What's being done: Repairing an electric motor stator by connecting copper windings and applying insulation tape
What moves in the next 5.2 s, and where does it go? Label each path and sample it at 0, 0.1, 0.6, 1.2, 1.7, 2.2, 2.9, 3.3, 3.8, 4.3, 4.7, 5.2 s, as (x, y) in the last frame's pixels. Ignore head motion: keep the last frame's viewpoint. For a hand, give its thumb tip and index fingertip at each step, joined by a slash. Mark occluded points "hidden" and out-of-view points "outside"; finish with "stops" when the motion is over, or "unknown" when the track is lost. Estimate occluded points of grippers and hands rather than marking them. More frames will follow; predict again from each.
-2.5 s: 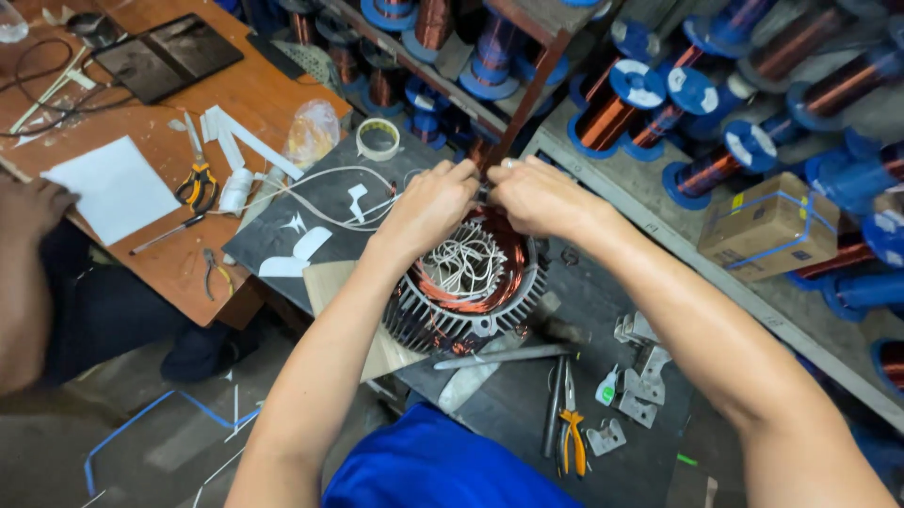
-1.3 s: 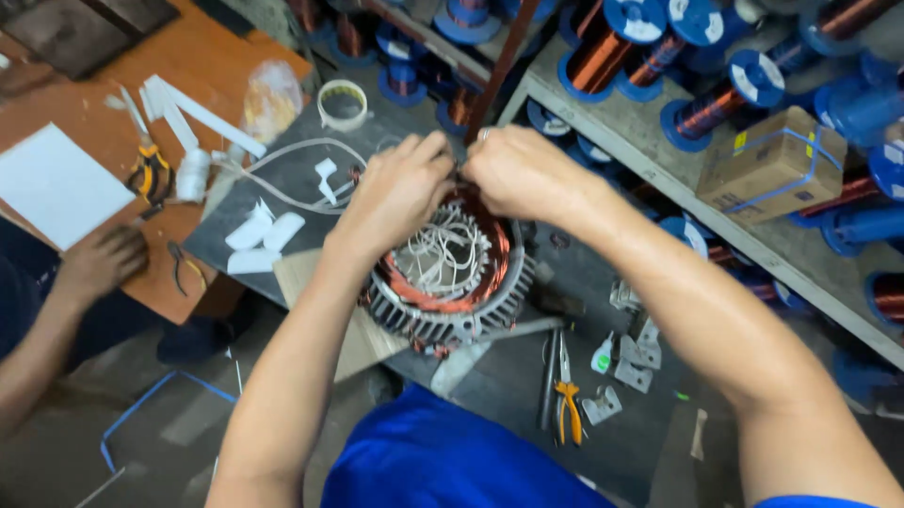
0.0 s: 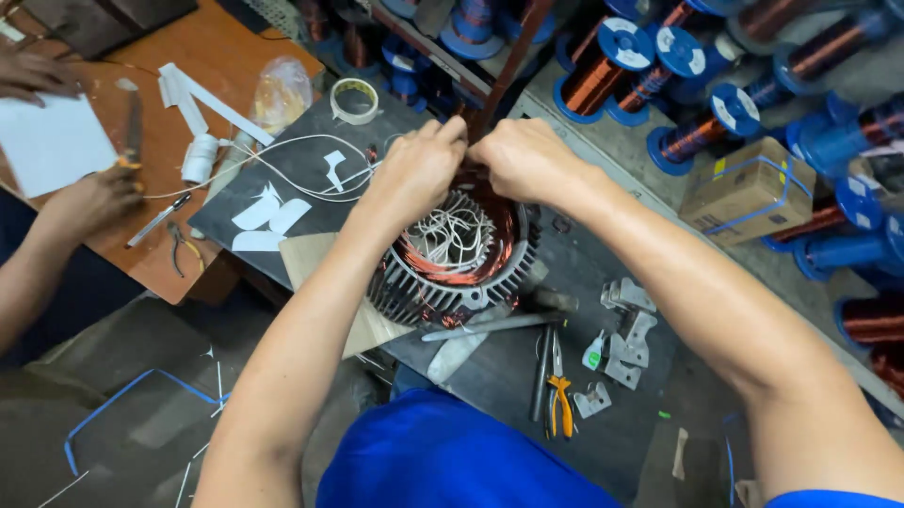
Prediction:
left hand: (445, 163)/(453, 159) (452, 160)/(451, 161) (450, 163)/(452, 167) (448, 159)/(454, 159) (446, 167)/(458, 158) (452, 162)/(456, 157) (462, 171)/(454, 162) (458, 166)/(450, 167) (463, 172)/(450, 162) (441, 167)/(453, 159) (451, 160)/(447, 164) (464, 168)/(459, 162)
right hand: (505, 165)/(488, 172) (502, 174)/(491, 173) (468, 179)/(500, 169) (486, 180)/(502, 183) (481, 169)/(499, 174) (496, 175)/(515, 176) (494, 166)/(485, 167) (497, 166)/(478, 165) (507, 169)/(497, 173) (486, 168)/(497, 156) (480, 166)/(489, 152) (493, 170)/(495, 171)

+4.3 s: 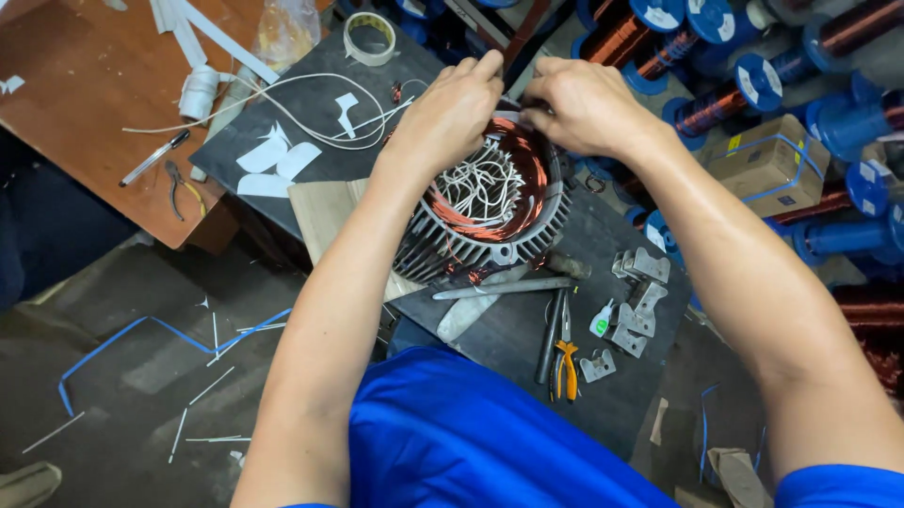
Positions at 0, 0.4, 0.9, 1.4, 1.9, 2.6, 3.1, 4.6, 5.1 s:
left hand: (474, 112)/(488, 104) (487, 104)/(482, 109) (501, 114)/(496, 107) (492, 102)/(481, 113) (505, 116)/(500, 114) (477, 71)/(499, 74) (507, 111)/(512, 114) (495, 121)/(484, 115) (495, 121)/(484, 114)
right hand: (522, 117)/(533, 104) (518, 112)/(528, 98) (530, 119)/(531, 120) (548, 118)/(544, 122) (531, 128)/(546, 123) (531, 125)/(537, 126) (517, 126)/(529, 127) (526, 114)/(527, 122) (524, 137)/(529, 133)

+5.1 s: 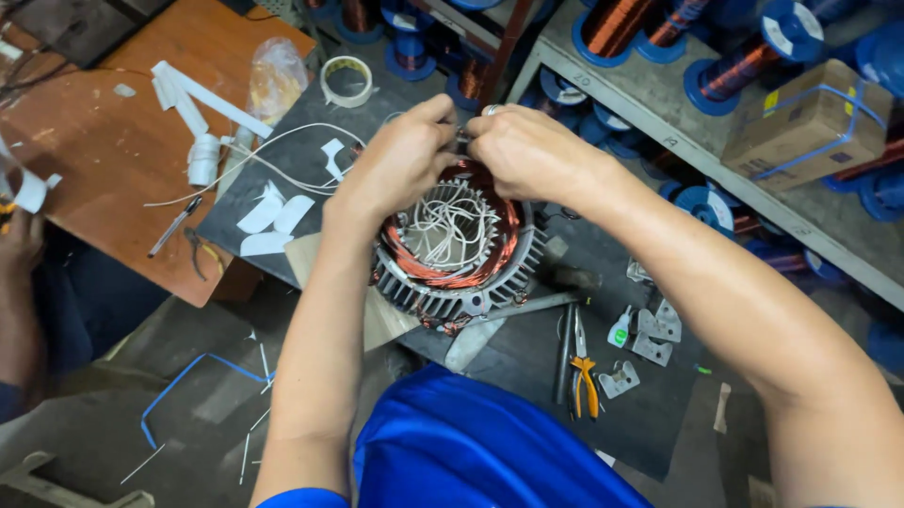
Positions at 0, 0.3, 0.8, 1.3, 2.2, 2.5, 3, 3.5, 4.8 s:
left hand: (457, 162)/(445, 158) (462, 158)/(444, 157) (468, 164)/(444, 158) (452, 156)/(443, 155) (438, 158)/(456, 153) (468, 161)/(464, 152) (461, 162)/(462, 153) (453, 150)/(448, 153) (447, 167)/(448, 158)
right hand: (493, 170)/(498, 165) (503, 168)/(504, 166) (496, 161)/(497, 164) (491, 161)/(492, 155) (468, 156)/(487, 160) (480, 167)/(488, 171) (484, 174)/(488, 174) (476, 179)/(492, 179) (473, 176)/(485, 181)

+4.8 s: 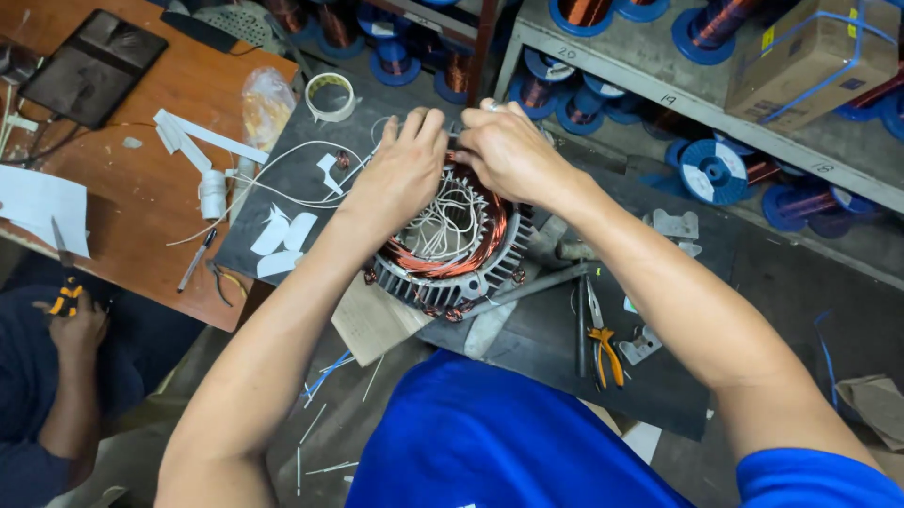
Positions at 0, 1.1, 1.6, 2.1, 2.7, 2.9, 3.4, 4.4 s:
left hand: (435, 158)/(434, 148) (422, 155)/(438, 139) (440, 149)/(435, 146) (437, 142)/(433, 142) (446, 149)/(438, 144) (446, 150)/(438, 140) (439, 134)/(444, 112) (437, 146)/(435, 126)
right hand: (460, 162)/(474, 165) (472, 142)/(470, 149) (456, 148)/(450, 150) (463, 133)/(460, 159) (474, 157)/(482, 164) (477, 148)/(482, 153) (522, 170)/(517, 137) (466, 169)/(456, 145)

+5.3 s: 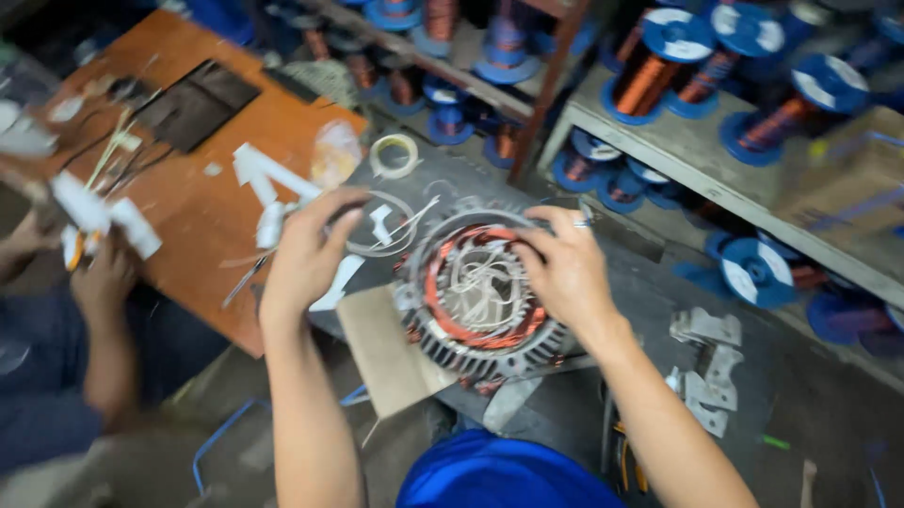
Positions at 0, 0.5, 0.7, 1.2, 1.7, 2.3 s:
rounded white insulation paper piece: (325, 301) (325, 301) (317, 305) (305, 323) (464, 385) (537, 410)
left hand: (358, 214)/(371, 194) (314, 368)/(313, 374) (303, 304)/(304, 322) (290, 329)/(315, 343) (455, 411)/(446, 402) (555, 477)/(514, 443)
right hand: (520, 248)/(515, 237) (518, 245)/(516, 241) (522, 244)/(519, 239) (520, 236)/(521, 232) (603, 307)/(592, 312) (540, 406)/(538, 363)

